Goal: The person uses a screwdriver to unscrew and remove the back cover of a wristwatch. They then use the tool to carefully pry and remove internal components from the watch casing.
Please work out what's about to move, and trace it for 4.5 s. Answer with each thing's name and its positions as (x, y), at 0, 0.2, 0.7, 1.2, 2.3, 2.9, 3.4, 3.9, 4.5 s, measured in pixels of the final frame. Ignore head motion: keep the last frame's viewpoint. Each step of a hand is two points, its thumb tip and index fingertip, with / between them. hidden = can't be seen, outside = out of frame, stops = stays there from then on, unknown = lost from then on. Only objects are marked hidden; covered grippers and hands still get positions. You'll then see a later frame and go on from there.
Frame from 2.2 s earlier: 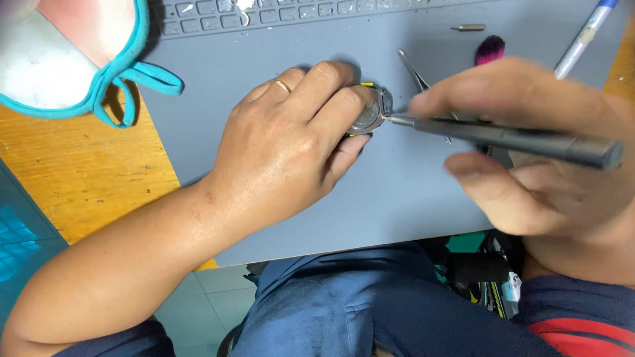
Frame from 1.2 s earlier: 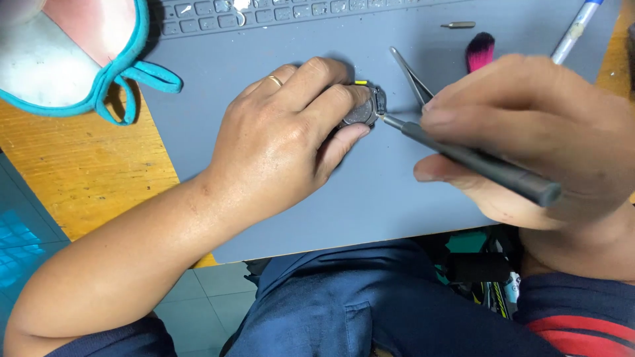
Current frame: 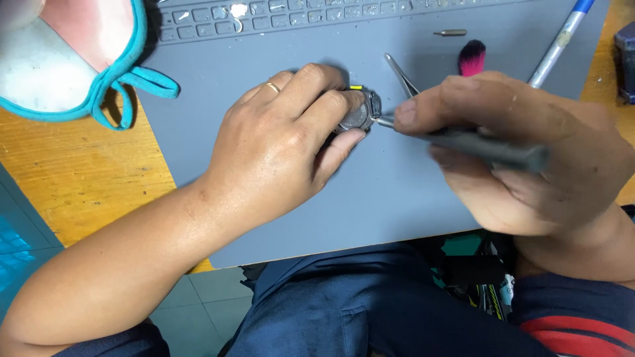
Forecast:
dark gray precision screwdriver: (466, 143) (472, 160) (495, 141) (402, 137) (369, 139) (399, 104) hidden hidden (445, 97)
left hand: (361, 125)/(347, 105) (359, 128)/(348, 104) (360, 127)/(348, 103) (361, 128)/(346, 106) (350, 139)/(350, 108) (358, 137)/(348, 113) (356, 142)/(349, 110) (355, 142)/(347, 98) (361, 139)/(352, 90)
right hand: (413, 142)/(448, 91) (402, 166)/(418, 116) (409, 144)/(425, 105) (403, 128)/(398, 128) (401, 127)/(414, 138) (419, 96)/(418, 86) unknown

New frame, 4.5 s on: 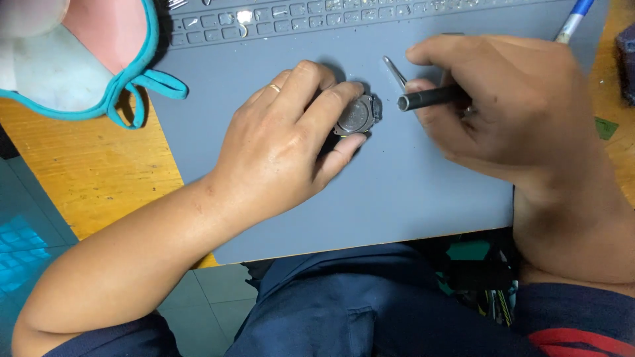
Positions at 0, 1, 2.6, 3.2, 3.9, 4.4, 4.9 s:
dark gray precision screwdriver: (442, 95) (437, 120) hidden (501, 105) (496, 126) (496, 102) (512, 115)
black watch case with yellow buttons: (356, 112) (358, 104) (354, 98) (350, 80) (346, 76) (341, 114) (341, 136)
round metal watch back cover: (353, 116) (375, 139) hidden hidden hidden hidden hidden
green watch circuit module: hidden (359, 101) (355, 99) (351, 81) (346, 76) (339, 112) hidden
bronze screwdriver bit: hidden hidden hidden (385, 92) (390, 96) (379, 115) (383, 118)
left hand: (361, 136)/(352, 89) (378, 147)/(370, 129) (354, 115)/(362, 62) (343, 93)/(353, 36) (349, 100)/(357, 49) (356, 123)/(373, 96) (364, 122)/(367, 132)
right hand: (422, 74)/(421, 65) (396, 133)/(395, 127) unknown

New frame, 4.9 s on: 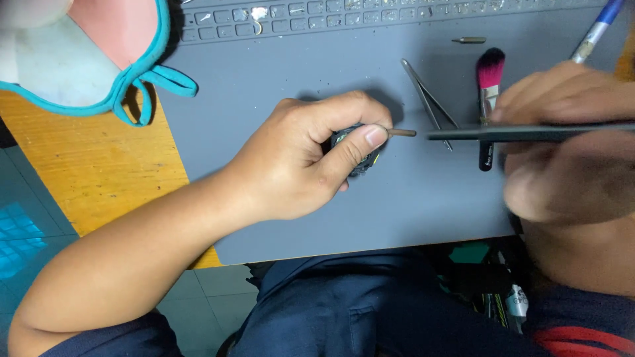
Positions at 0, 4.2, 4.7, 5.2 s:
dark gray precision screwdriver: (531, 133) outside outside (570, 51)
black watch case with yellow buttons: (355, 149) (373, 123) (374, 123) (357, 136)
green watch circuit module: hidden (370, 123) (371, 122) (359, 149)
bronze screwdriver bit: (400, 132) outside stops
left hand: (380, 136)/(382, 145) (369, 139)/(384, 102) (370, 139)/(387, 103) (383, 126)/(383, 120)
right hand: (598, 147)/(546, 121) outside unknown

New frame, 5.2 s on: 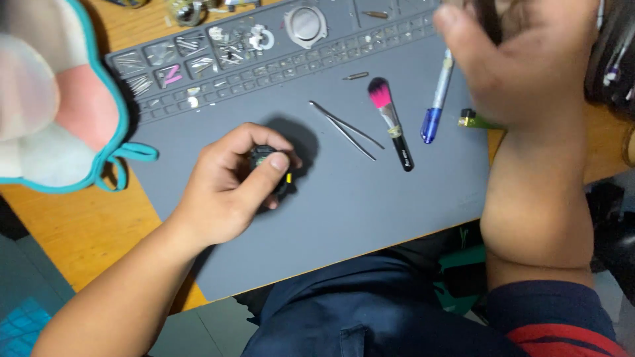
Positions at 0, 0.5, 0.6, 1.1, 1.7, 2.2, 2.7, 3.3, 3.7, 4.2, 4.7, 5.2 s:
dark gray precision screwdriver: (399, 81) (330, 146) (326, 147) (394, 111) (385, 99) (379, 111) (386, 134) (379, 161) (367, 179) (371, 181) (382, 140) (375, 140)
black watch case with yellow buttons: (270, 170) (251, 209) (255, 203) (263, 188) (258, 181) (259, 172) (253, 132) (262, 139) (264, 141) (271, 144) (272, 149) (269, 156)
green watch circuit module: (272, 179) (250, 210) (254, 204) (258, 196) (262, 188) (263, 177) (252, 131) (263, 139) (265, 140) (272, 143) (277, 151) (275, 157)
bronze flat-tip screwdriver bit: hidden (292, 158) (288, 159) (289, 155) (280, 139) (287, 134) (300, 150) (286, 136) (278, 134) (281, 135) (294, 140) (287, 147)
left hand: (285, 159)/(289, 154) (238, 176)/(281, 173) (243, 171)/(282, 174) (271, 162)/(289, 166) (262, 149)/(284, 148) (253, 143)/(275, 127) (256, 142)/(253, 100) (264, 150)/(261, 116) (266, 150)/(261, 119) (269, 153)/(270, 123) (266, 153)/(275, 128) (256, 153)/(295, 122)

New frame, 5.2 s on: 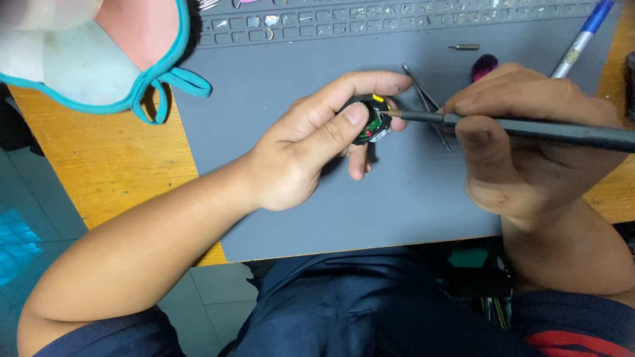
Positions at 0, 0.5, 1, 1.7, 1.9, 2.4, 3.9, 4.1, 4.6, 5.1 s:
dark gray precision screwdriver: (526, 128) (515, 110) (523, 110) (426, 147) (439, 134) (464, 110) (484, 127) (482, 125) (489, 87) (484, 80)
black watch case with yellow buttons: (366, 119) (362, 123) (364, 115) (376, 102) (380, 110) (350, 81) (354, 98) (352, 100) (360, 116) (364, 129)
green watch circuit module: (373, 122) (370, 126) (370, 119) (381, 104) (385, 115) (403, 114) hidden hidden (394, 140) (394, 140)
black watch dial ring: hidden hidden hidden hidden hidden hidden (360, 109) (354, 105) (360, 120) (367, 128)
bronze flat-tip screwdriver bit: (392, 113) (389, 118) (398, 109) hidden hidden hidden (355, 97) (352, 96) (364, 127) (372, 140)
left hand: (361, 112)/(405, 84) (359, 112)/(398, 107) (354, 105)/(398, 89) (349, 104)/(392, 59) (358, 111)/(398, 65) (325, 80)/(363, 35) (357, 125)/(376, 55) (355, 126)/(375, 61) (361, 142)/(392, 83) (359, 154)/(408, 107)
right hand: (468, 122)/(468, 106) (473, 109)/(458, 120) (527, 107)/(503, 93) (389, 117)/(396, 86) (388, 125)/(400, 97) (409, 110)/(417, 94) (443, 128)/(437, 93) (444, 127)/(431, 94) (476, 81)/(433, 86) (470, 75)/(433, 89)

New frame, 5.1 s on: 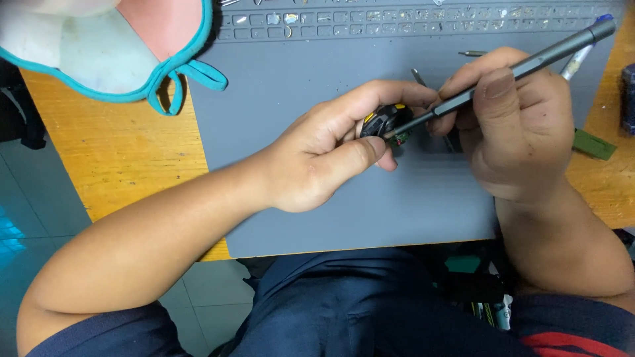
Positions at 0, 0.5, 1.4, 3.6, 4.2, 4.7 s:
dark gray precision screwdriver: (501, 79) (508, 79) (483, 142) hidden (501, 127) (578, 130)
black watch case with yellow buttons: (385, 122) (390, 127) (412, 121) (383, 108) (422, 123) (418, 110)
black watch dial ring: (389, 121) (394, 127) hidden outside stops
bronze flat-tip screwdriver bit: (389, 135) (394, 141) hidden hidden hidden (450, 128)
left hand: (379, 147)/(429, 102) (371, 153)/(429, 108) (419, 144)/(450, 100) (374, 122)/(411, 75) (414, 141)/(446, 78) (389, 107)/(429, 63)
right hand: (490, 74)/(449, 88) (496, 71)/(454, 90) (453, 135)/(452, 112) unknown

